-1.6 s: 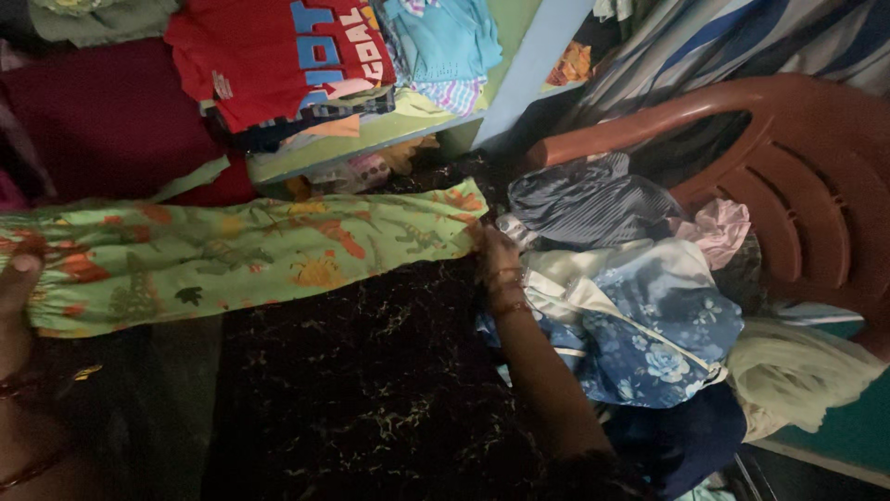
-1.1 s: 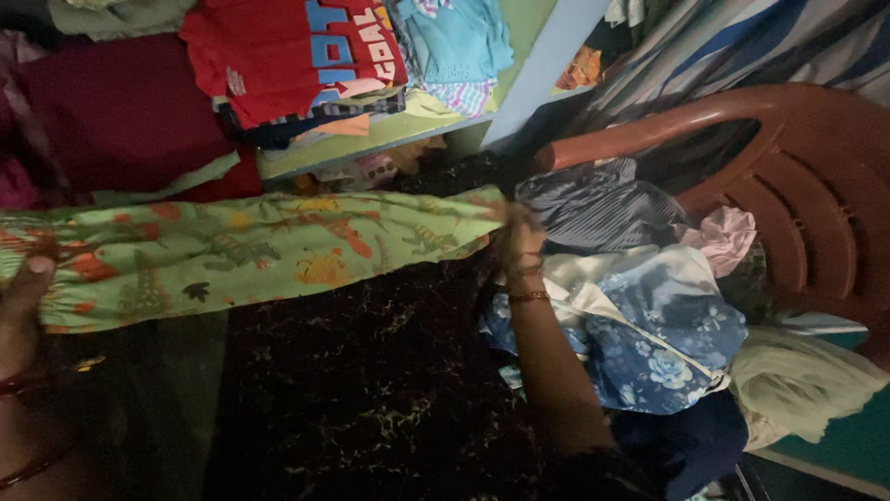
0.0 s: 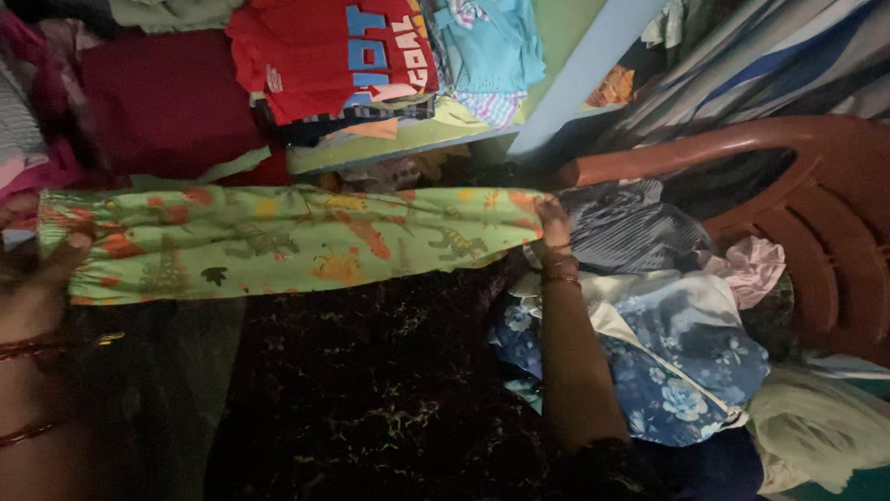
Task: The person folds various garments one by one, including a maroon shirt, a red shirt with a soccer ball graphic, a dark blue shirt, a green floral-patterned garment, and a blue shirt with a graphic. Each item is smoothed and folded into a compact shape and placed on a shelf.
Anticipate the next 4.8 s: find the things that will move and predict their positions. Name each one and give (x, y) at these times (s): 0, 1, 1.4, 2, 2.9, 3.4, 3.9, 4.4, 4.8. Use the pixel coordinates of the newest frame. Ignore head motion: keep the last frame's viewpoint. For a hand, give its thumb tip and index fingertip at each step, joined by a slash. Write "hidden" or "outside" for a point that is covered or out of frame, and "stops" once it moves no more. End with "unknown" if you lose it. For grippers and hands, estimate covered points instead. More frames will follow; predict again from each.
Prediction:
green printed pants: (285, 242) (286, 239) (309, 239) (312, 242) (284, 248) (293, 234) (344, 252) (351, 237) (293, 240)
left hand: (86, 234)/(53, 212) (71, 232)/(65, 218) (68, 237)/(37, 217) (90, 239)/(68, 227) (91, 254)/(68, 233) (127, 212)/(84, 119) (182, 262)/(181, 211) (162, 246)/(169, 210) (161, 251)/(169, 214)
right hand: (529, 203)/(526, 198) (564, 194)/(563, 188) (630, 166)/(625, 170) (590, 186)/(581, 187) (482, 267)/(475, 273) (381, 312)/(342, 250) (586, 249)/(539, 216) (469, 224)/(478, 199) (350, 281)/(348, 229)

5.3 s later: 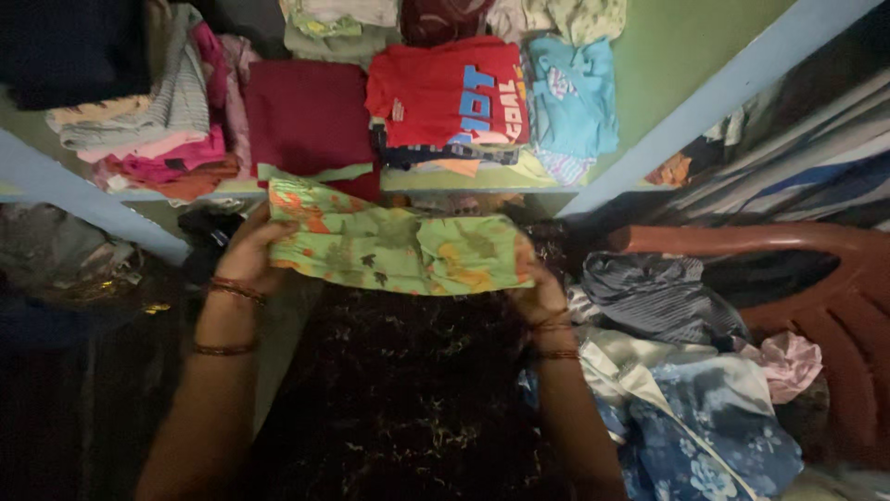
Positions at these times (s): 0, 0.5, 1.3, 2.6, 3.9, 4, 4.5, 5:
green printed pants: (396, 248) (413, 247) (376, 251) (456, 60) (326, 4) outside outside hidden
left hand: (294, 226)/(301, 194) (354, 247)/(358, 225) (347, 241)/(364, 239) (414, 57)/(424, 53) outside outside outside (544, 248)/(547, 247)
right hand: (524, 264)/(514, 247) (473, 215)/(451, 197) (395, 264)/(402, 223) (500, 273)/(513, 248) (417, 282)/(427, 232) (419, 283)/(428, 232) (415, 288)/(426, 235) (468, 284)/(481, 258)

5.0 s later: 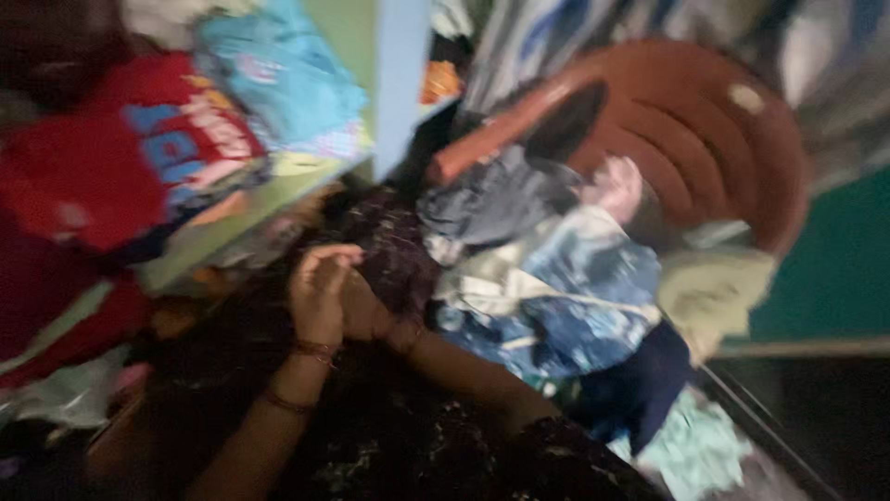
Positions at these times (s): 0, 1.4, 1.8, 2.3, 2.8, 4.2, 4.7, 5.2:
blue and white floral garment: (556, 289) (503, 316) (492, 302) (564, 209) (544, 232) stops
blue T-shirt with red graphic: hidden (602, 286) (602, 286) (602, 286) (599, 285) outside outside outside
left hand: (342, 258)/(346, 254) (413, 335)/(411, 315) (428, 315)/(430, 287) (416, 305)/(423, 293) (417, 319)/(424, 306) (86, 382)/(56, 359) (282, 379)/(261, 362) (133, 384)/(109, 357)
right hand: (323, 320)/(320, 288) (416, 356)/(415, 327) (484, 282)/(492, 245) (589, 223)/(606, 220) (573, 295)/(590, 272) (448, 222)/(456, 188) (355, 318)/(332, 294) (418, 240)/(413, 224)

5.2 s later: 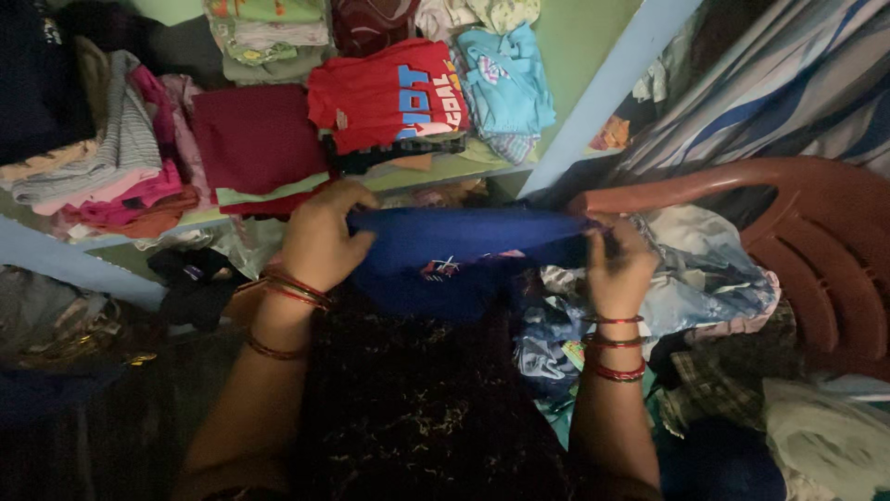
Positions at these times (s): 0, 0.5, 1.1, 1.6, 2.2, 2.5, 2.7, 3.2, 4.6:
blue T-shirt with red graphic: (459, 257) (470, 261) (481, 259) (456, 271) (475, 288) (488, 277) (503, 279) (491, 265) (585, 129)
left hand: (369, 231)/(371, 204) (345, 198)/(353, 206) (346, 175)/(338, 199) (372, 193)/(365, 169) (439, 239)/(416, 173) (449, 257)/(445, 195) (440, 248)/(437, 216) (401, 182)/(425, 185) (408, 45)/(348, 27)
right hand: (594, 230)/(597, 216) (622, 260)/(623, 230) (670, 259)/(660, 261) (585, 279)/(586, 266) (545, 259)/(548, 241) (510, 249)/(513, 244) (549, 237)/(553, 236) (562, 263)/(536, 245) (844, 98)/(863, 103)

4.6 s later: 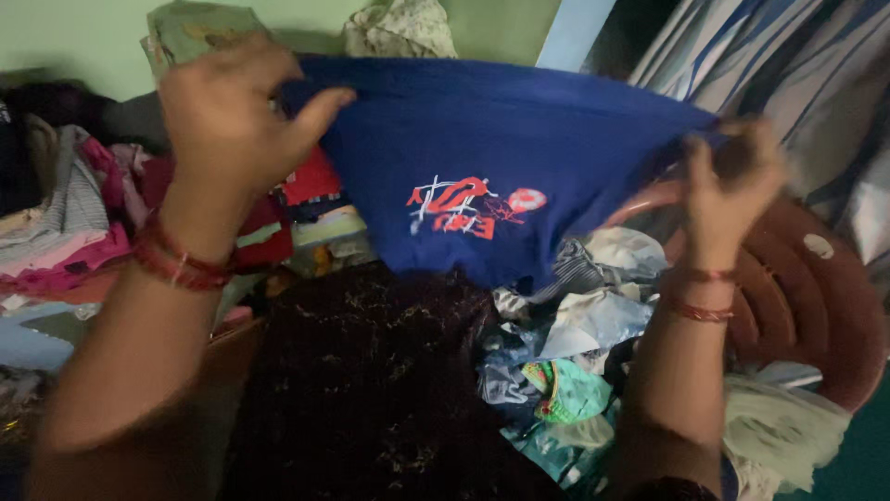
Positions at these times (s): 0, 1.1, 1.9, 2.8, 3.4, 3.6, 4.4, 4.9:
blue T-shirt with red graphic: (480, 167) (342, 317) (359, 320) (349, 323) (343, 327) (347, 325) (343, 272) (347, 316)
left hand: (343, 107)/(290, 93) (278, 304)/(264, 296) (286, 313)/(260, 299) (263, 316)/(244, 304) (261, 317)/(243, 306) (262, 314)/(248, 299) (195, 342)/(207, 320) (227, 374)/(231, 368)
right hand: (688, 142)/(701, 145) (375, 325)/(363, 314) (451, 324)/(447, 297) (426, 251)/(426, 242) (400, 246)/(419, 225) (411, 249)/(422, 230) (501, 280)/(496, 245) (453, 268)/(456, 263)

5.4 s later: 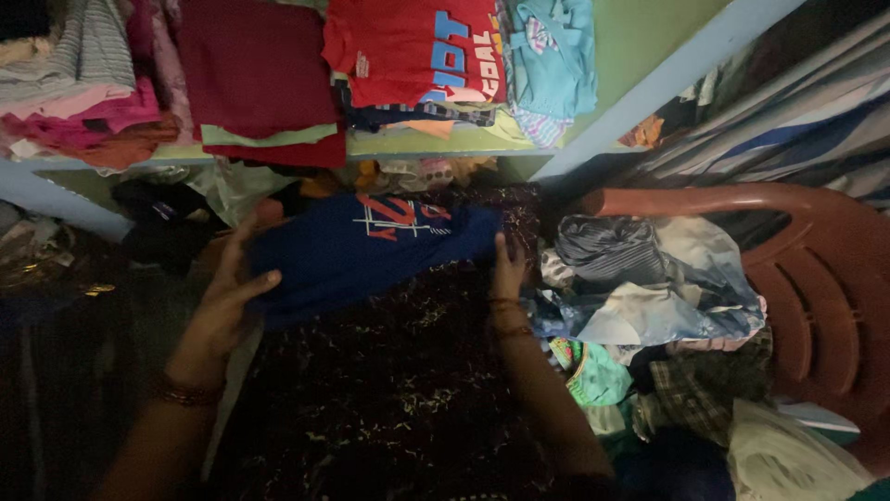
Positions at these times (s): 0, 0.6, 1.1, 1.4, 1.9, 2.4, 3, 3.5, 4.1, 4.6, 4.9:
blue T-shirt with red graphic: (369, 250) (376, 257) (364, 247) (366, 255) (363, 252) (430, 229) (357, 242) (358, 256) (375, 236) (355, 230) (349, 249)
left hand: (281, 277)/(264, 221) (275, 295)/(276, 234) (285, 287)/(263, 205) (275, 294)/(260, 208) (261, 294)/(249, 212) (312, 278)/(299, 192) (304, 255)/(301, 249) (343, 244)/(328, 232) (295, 231)/(297, 212) (313, 242)/(275, 195) (343, 264)/(310, 208)
right hand: (500, 235)/(511, 229) (518, 292)/(504, 293) (422, 258)/(435, 217) (497, 261)/(500, 256) (486, 263)/(477, 267) (579, 215)/(573, 203) (348, 288)/(329, 236) (357, 295)/(366, 220) (466, 208)/(471, 191) (320, 298)/(311, 243) (369, 248)/(380, 196)

